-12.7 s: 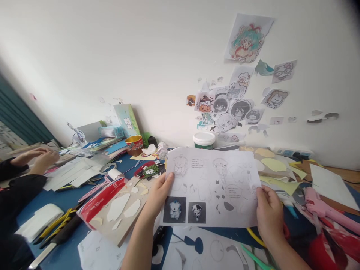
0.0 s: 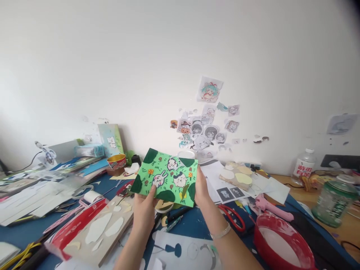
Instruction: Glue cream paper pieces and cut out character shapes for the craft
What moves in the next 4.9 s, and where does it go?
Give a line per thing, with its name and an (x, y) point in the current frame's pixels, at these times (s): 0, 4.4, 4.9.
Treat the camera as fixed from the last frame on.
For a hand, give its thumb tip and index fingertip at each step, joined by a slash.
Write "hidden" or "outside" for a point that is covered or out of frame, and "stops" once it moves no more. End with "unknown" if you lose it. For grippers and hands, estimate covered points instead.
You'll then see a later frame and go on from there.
green felt panel with cartoon characters: (167, 178) (216, 260) (216, 260)

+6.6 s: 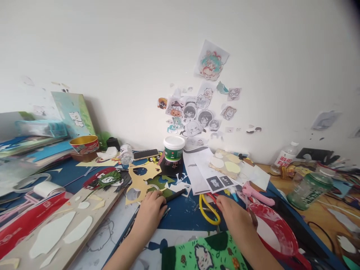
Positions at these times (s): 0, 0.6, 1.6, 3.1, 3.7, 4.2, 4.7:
green felt panel with cartoon characters: (204, 255) (204, 255) outside (190, 242) (190, 242) (193, 246) (189, 255)
slim metal tweezers: hidden (211, 206) (203, 214) (217, 202) (218, 204) (215, 205) (213, 207)
left hand: (165, 205)/(165, 205) (164, 210)/(164, 209) outside/(191, 252) unknown
right hand: (221, 201)/(218, 208) (205, 205)/(203, 198) (211, 204)/(204, 199) (211, 204)/(209, 196) (210, 204)/(209, 197) (210, 206)/(207, 199) (210, 206)/(204, 199)

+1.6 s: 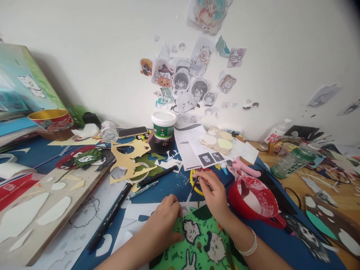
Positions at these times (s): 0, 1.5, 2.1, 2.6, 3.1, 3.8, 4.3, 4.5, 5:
green felt panel with cartoon characters: (197, 244) (179, 212) (179, 213) (181, 218) (178, 224) (182, 200) stops
slim metal tweezers: (192, 189) (207, 177) (208, 178) (205, 180) (203, 182) (207, 180) (204, 193) (202, 194) (215, 186)
olive green felt scrap: (228, 251) (228, 251) (228, 251) (228, 251) (228, 251) (228, 251) (193, 178) (192, 178) (200, 170)
right hand: (201, 179)/(194, 175) (200, 179)/(199, 172) (200, 179)/(199, 173) (199, 181)/(197, 175) (199, 181)/(194, 175) (202, 178)/(200, 168) (198, 179)/(198, 179) (198, 179)/(196, 181) (204, 172)/(204, 179)

